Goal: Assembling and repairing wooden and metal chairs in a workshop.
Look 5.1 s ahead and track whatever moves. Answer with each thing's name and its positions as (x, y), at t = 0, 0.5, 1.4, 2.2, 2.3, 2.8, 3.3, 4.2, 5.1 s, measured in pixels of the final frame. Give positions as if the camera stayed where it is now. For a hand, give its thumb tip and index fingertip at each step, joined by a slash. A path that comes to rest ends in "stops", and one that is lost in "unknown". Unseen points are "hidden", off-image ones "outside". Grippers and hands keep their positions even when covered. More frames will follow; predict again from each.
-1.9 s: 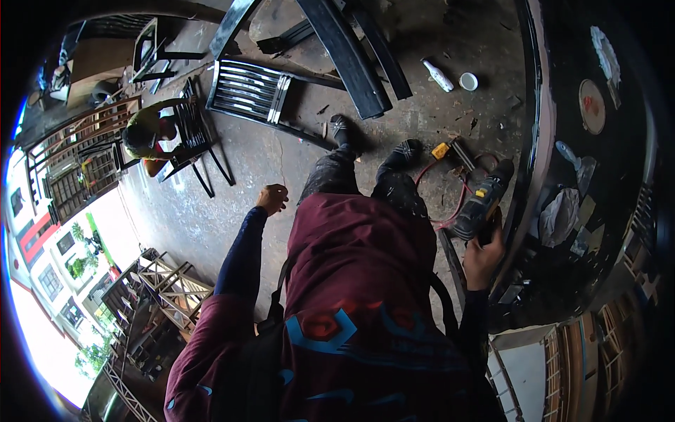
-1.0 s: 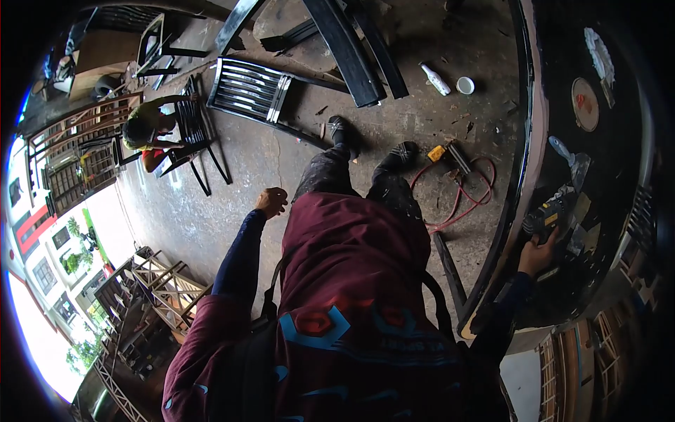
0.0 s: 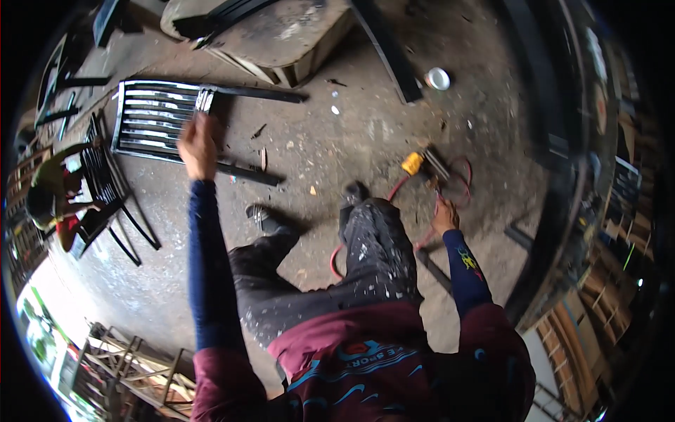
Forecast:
yellow pneumatic nail gun: (424, 165) (420, 163) (330, 94) (207, 4) (209, 4) (206, 5) (216, 2) (229, 12) (237, 260)
black chair seat frame with front legs: (285, 13) (285, 13) outside outside outside outside outside (183, 23) outside
left hand: (204, 113)/(207, 119) (172, 23)/(172, 34) (190, 8)/(186, 20) (202, 36)/(201, 45) (207, 41)/(207, 49) (202, 50)/(202, 65) (199, 40)/(198, 60) (204, 58)/(193, 63) (182, 48)/(193, 38)
right hand: (437, 215)/(439, 199) (416, 175)/(428, 158) (330, 110)/(340, 94) (221, 41)/(227, 42) (220, 42)/(227, 42) (216, 36)/(222, 36) (214, 34)/(220, 35) (226, 6)/(229, 14) (247, 279)/(261, 253)

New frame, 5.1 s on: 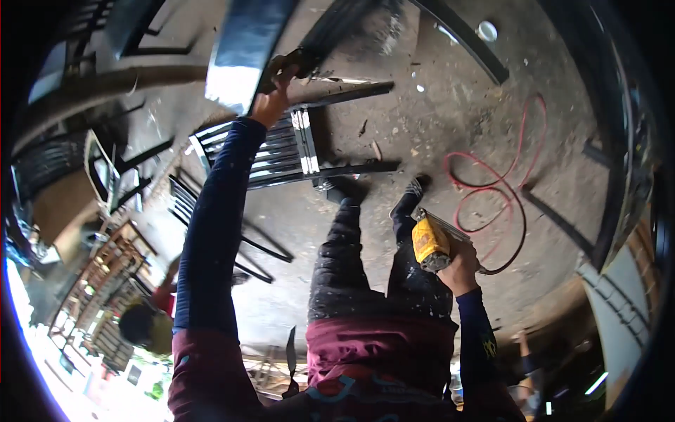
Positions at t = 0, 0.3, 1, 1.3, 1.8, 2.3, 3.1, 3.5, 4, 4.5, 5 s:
yellow pneumatic nail gun: (435, 243) (432, 254) (434, 195) (395, 143) (371, 117) (364, 113) (432, 111) (432, 108) (432, 121) (472, 232) (436, 240)
black chair seat frame with front legs: (301, 32) (252, 16) outside outside (435, 9) (443, 5) outside outside outside outside outside
left hand: (285, 84)/(289, 72) (266, 76)/(277, 59) (374, 86)/(370, 81) (375, 82)/(367, 77) (373, 82)/(366, 75) (372, 84)/(366, 77) (374, 89)/(370, 85) (374, 89)/(371, 87) (335, 82)/(337, 77) unknown
right hand: (430, 255)/(438, 232) (429, 264)/(435, 246) (422, 210)/(428, 197) (384, 155)/(382, 143) (363, 127)/(364, 113) (359, 125)/(354, 119) (417, 124)/(422, 128) (415, 117)/(419, 122) (418, 125)/(416, 125) (470, 229)/(466, 224) (426, 243)/(425, 239)

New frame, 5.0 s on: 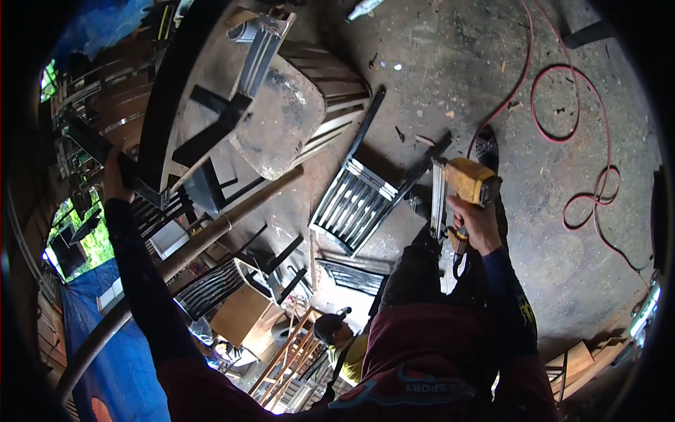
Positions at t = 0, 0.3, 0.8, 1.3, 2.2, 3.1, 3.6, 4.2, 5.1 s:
yellow pneumatic nail gun: (464, 188) (454, 185) (398, 135) (345, 97) (342, 100) (342, 98) (334, 96) (310, 130) (332, 102)
black chair seat frame with front legs: (195, 111) (235, 138) (245, 139) (220, 133) (220, 130) (222, 130) (219, 129) (223, 134) (226, 124)
left hand: (116, 146)/(121, 146) (162, 166)/(169, 167) (144, 165)/(130, 166) (297, 85)/(301, 78) (300, 83)/(302, 79) (299, 82)/(300, 78) stops
right hand: (450, 199)/(454, 195) (440, 198)/(443, 190) (382, 151)/(386, 148) (332, 114)/(336, 116) (324, 112)/(330, 116) (323, 109)/(329, 114) (319, 108)/(324, 112) (313, 143)/(313, 134) (322, 119)/(326, 118)

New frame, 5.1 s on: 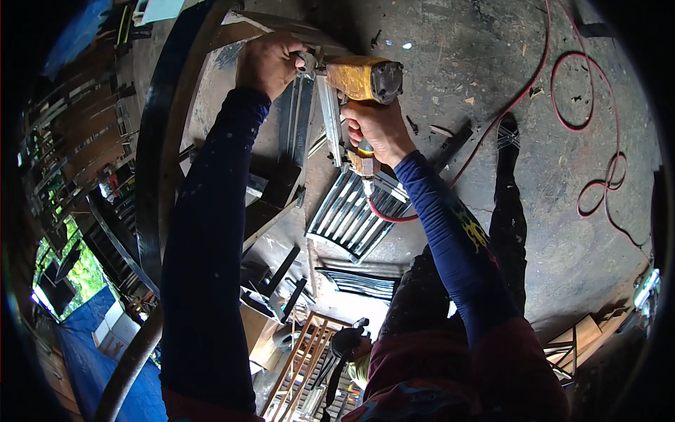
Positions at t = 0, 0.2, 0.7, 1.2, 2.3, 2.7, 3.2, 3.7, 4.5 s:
yellow pneumatic nail gun: (359, 87) (360, 83) (363, 78) (364, 77) (560, 96) (560, 95) outside outside outside
black chair seat frame with front legs: (195, 132) (196, 127) (197, 125) (194, 128) (222, 163) stops
left hand: (297, 59)/(297, 49) (299, 59)/(298, 48) (299, 58)/(299, 48) (297, 60)/(299, 49) (493, 249)/(471, 235) (520, 210)/(508, 200) (512, 275)/(507, 271) (544, 169)/(537, 166) (554, 141)/(547, 138)
right hand: (345, 112)/(350, 111) (346, 109)/(352, 108) (348, 106)/(344, 99) (348, 104)/(342, 98) (569, 139)/(563, 131) (569, 132)/(564, 125) outside (505, 0)/outside (507, 12)/outside

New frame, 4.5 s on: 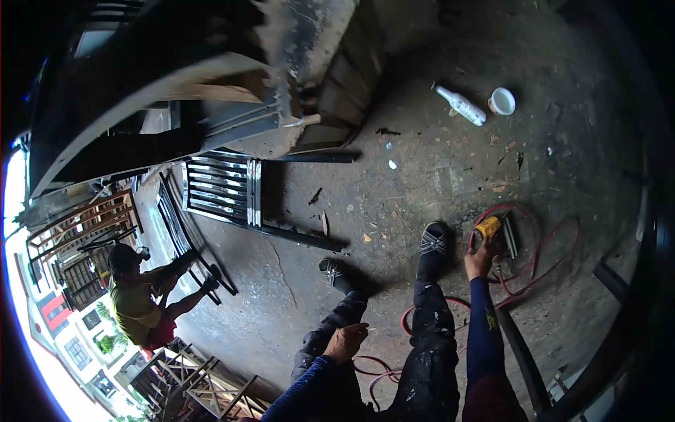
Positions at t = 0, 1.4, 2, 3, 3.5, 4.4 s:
left hand: (367, 336)/(367, 327) (299, 327)/(302, 314) (308, 368)/(313, 363) (233, 355)/(237, 351) (186, 303)/(188, 298) (207, 275)/(208, 274)
right hand: (474, 250)/(489, 234) (80, 144)/(45, 101) (61, 259)/(33, 225) (183, 322)/(185, 311) (168, 299)/(168, 293) (187, 310)/(193, 307)

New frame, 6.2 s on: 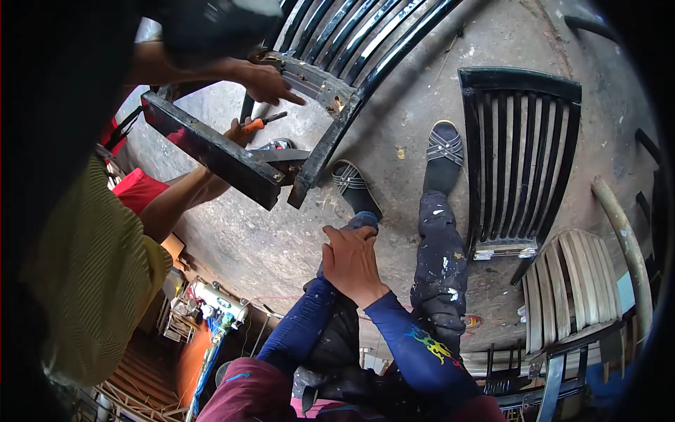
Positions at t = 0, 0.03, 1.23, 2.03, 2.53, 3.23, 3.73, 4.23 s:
left hand: (368, 246)/(367, 234) (368, 246)/(367, 234) (370, 247)/(365, 231) (341, 174)/(318, 153) (336, 155)/(322, 141) (340, 157)/(332, 134) (340, 156)/(326, 138) (317, 131)/(311, 119)
right hand: (328, 247)/(331, 229) (328, 247)/(331, 229) (323, 248)/(324, 230) (330, 238)/(328, 227) (332, 236)/(335, 222) (334, 245)/(337, 232) (330, 242)/(334, 229) (343, 247)/(344, 234)

